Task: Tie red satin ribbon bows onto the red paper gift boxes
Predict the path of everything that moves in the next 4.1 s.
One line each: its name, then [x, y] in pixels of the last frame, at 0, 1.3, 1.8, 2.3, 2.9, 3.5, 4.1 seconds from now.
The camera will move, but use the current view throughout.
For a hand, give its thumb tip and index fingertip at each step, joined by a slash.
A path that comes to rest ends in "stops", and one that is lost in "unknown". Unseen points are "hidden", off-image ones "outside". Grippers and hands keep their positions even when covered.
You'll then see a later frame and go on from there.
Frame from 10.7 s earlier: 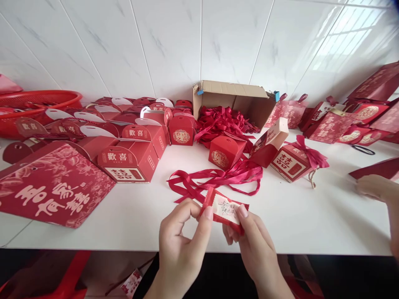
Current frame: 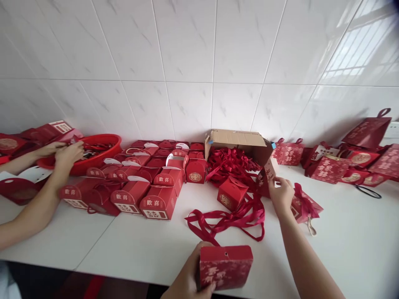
red floral gift bag with calligraphy: [226, 267] [252, 274] [325, 243] [386, 217] stops
open red gift bag with cream flap: [267, 176] [271, 250] [353, 236] outside stops
double-happiness gift box with bow: [304, 206] [304, 206] [304, 206] [304, 206] [304, 206] [302, 199] [357, 180]
loose bunch of red satin ribbons: [226, 221] [226, 221] [226, 221] [226, 221] [215, 225] [215, 234] [209, 234]
left hand: [210, 290]/[214, 251] [220, 298]/[212, 237] [218, 277]/[220, 243] [211, 266]/[216, 244] [192, 241]/[190, 247] [173, 238]/[171, 238] [217, 271]/[221, 258]
right hand: [272, 178]/[274, 179] [265, 291]/[269, 256] unknown

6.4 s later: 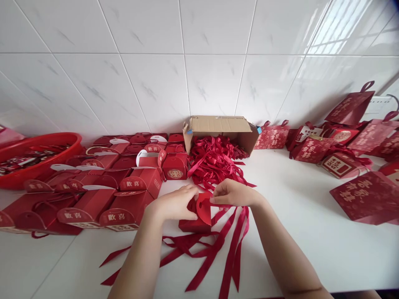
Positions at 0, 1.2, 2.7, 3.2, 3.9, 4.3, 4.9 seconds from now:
small red hexagonal gift box: [197, 213] [198, 212] [204, 210] [203, 214] [207, 219] [205, 240] [205, 240]
red satin ribbon: [218, 216] [219, 215] [218, 230] [217, 232] [213, 210] [214, 214] [214, 213]
left hand: [196, 216]/[199, 203] [193, 197]/[191, 195] [195, 190]/[197, 190] [195, 188]/[193, 191] [201, 207]/[201, 197] [194, 212]/[188, 216] [179, 216]/[172, 223]
right hand: [212, 202]/[223, 207] [215, 187]/[212, 191] [201, 188]/[202, 195] [199, 189]/[198, 193] [218, 220]/[222, 211] [226, 229]/[230, 233] [246, 211]/[256, 221]

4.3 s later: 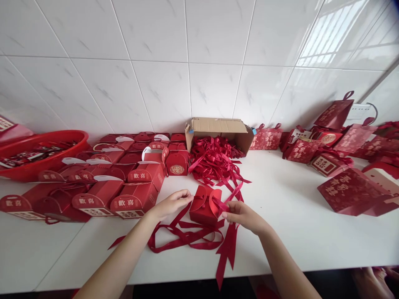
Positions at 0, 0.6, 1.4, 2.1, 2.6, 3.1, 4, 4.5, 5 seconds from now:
red satin ribbon: [212, 201] [213, 200] [212, 202] [216, 199] [210, 173] [206, 187] [210, 205] stops
left hand: [195, 199]/[190, 203] [181, 202]/[175, 209] [189, 216]/[192, 205] [169, 179]/[174, 179] [209, 177]/[211, 188] [202, 174]/[204, 182] [155, 200]/[166, 196] [204, 205]/[197, 201] [193, 210]/[190, 216]
right hand: [222, 213]/[226, 218] [240, 199]/[249, 208] [227, 208]/[220, 213] [256, 183]/[249, 180] [214, 176]/[211, 183] [220, 186]/[209, 187] [263, 206]/[257, 204] [221, 200]/[226, 202] [234, 207]/[236, 210]

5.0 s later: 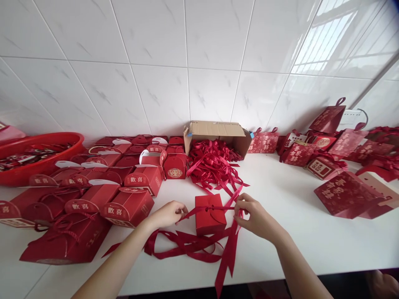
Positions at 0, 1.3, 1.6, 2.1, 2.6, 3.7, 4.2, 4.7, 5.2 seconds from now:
small red hexagonal gift box: [209, 214] [201, 215] [196, 216] [198, 212] [292, 179] [304, 189] stops
red satin ribbon: [209, 208] [202, 209] [197, 210] [200, 204] [298, 167] [316, 181] stops
loose bunch of red satin ribbons: [190, 245] [190, 245] [190, 245] [190, 245] [190, 245] [196, 244] [193, 246] [213, 184] [218, 186]
left hand: [192, 214]/[189, 220] [187, 205]/[191, 208] [176, 203]/[181, 205] [180, 197]/[183, 196] [178, 223]/[180, 225] [165, 248]/[166, 240] [155, 266]/[150, 243] [205, 173]/[206, 156] [134, 204]/[128, 191]
right hand: [234, 211]/[235, 215] [214, 215]/[215, 217] [215, 219]/[217, 221] [219, 204]/[221, 206] [300, 158]/[306, 158] [258, 225]/[256, 249] unknown

